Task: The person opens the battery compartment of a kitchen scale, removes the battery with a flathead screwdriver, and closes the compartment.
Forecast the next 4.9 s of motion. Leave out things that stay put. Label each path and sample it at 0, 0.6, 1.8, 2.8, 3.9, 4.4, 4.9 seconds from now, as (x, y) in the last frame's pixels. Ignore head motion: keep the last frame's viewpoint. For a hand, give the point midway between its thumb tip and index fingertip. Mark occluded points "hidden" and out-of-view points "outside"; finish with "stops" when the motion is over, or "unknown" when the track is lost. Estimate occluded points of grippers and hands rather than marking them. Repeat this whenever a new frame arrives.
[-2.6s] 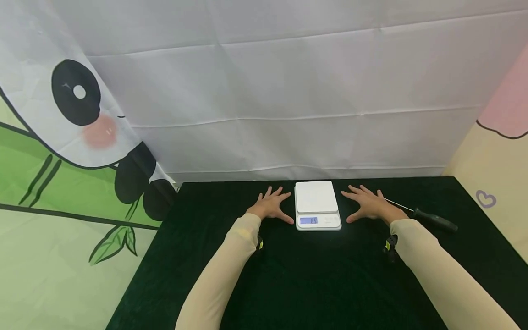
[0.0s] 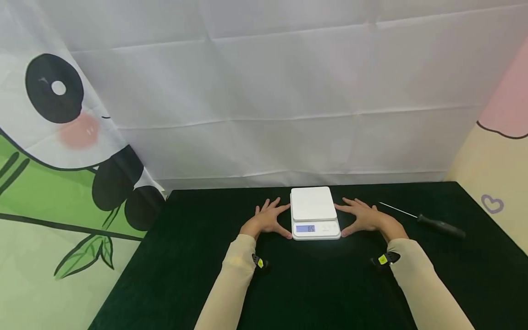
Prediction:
white digital kitchen scale: (314, 213) (314, 216) (317, 206) (315, 201) (314, 201) (314, 204) (315, 212)
left hand: (283, 218) (282, 221) (281, 210) (283, 198) (285, 200) (283, 201) (284, 209)
right hand: (330, 218) (330, 222) (337, 210) (332, 203) (332, 201) (331, 204) (330, 210)

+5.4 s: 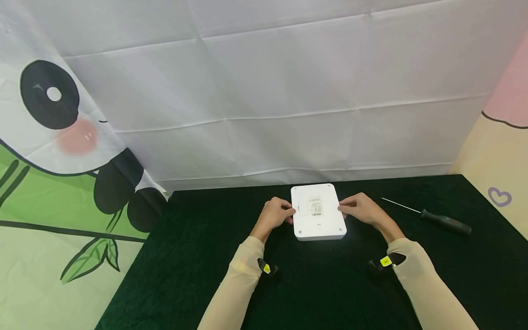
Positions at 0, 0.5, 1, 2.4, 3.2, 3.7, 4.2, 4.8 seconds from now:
small white battery cover: (305, 208) (305, 210) (304, 209) (303, 212) (303, 216) (305, 218) (308, 220) (309, 221)
left hand: (287, 210) (287, 212) (284, 194) (279, 192) (275, 200) (272, 205) (271, 210) (273, 210)
right hand: (330, 207) (330, 208) (332, 207) (333, 226) (339, 218) (340, 214) (340, 210) (337, 206)

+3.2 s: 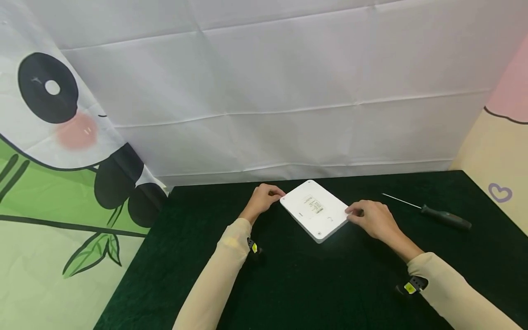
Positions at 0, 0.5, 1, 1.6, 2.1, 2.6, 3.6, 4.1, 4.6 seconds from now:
small white battery cover: (304, 212) (306, 214) (309, 216) (310, 217) stops
left hand: (276, 196) (273, 201) (272, 206) (274, 206) (276, 209) (276, 211) (278, 210) (287, 215) (286, 215)
right hand: (340, 214) (342, 210) (341, 206) (339, 202) (336, 199) (333, 196) (329, 198) (307, 216) (306, 215)

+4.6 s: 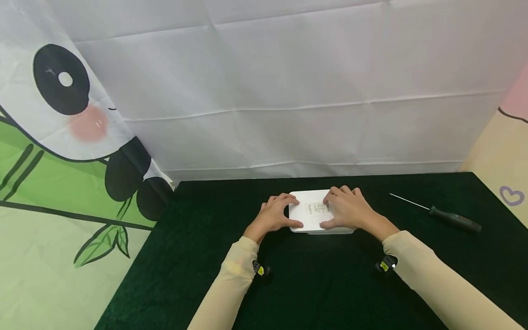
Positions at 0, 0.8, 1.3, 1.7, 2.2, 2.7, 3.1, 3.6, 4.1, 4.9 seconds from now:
small white battery cover: (318, 219) (320, 218) (320, 215) (320, 217) (319, 217) (342, 210) (368, 209) (377, 214) stops
right hand: (314, 214) (314, 213) (315, 216) (317, 220) (318, 220) (339, 213) (364, 213) (373, 220) (381, 215) (431, 215)

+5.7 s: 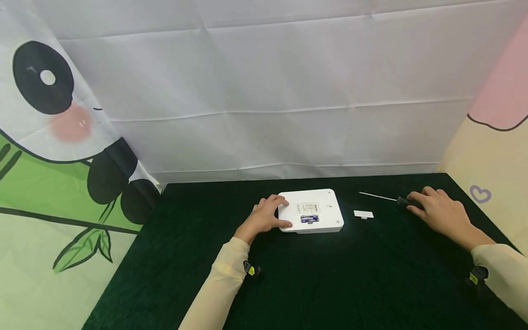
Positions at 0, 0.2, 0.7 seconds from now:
black-handled flathead screwdriver: (405, 202) (394, 195) (360, 194)
right hand: (398, 203) (388, 197) (356, 191)

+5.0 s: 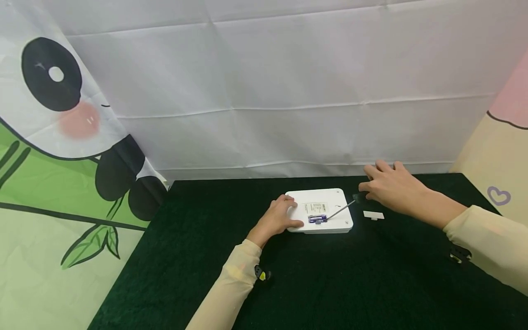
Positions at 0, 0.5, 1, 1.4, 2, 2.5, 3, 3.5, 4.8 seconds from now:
right hand: (356, 195) (358, 198) (355, 203) (359, 199) (358, 199) (356, 199) (356, 199) (357, 200) (364, 203)

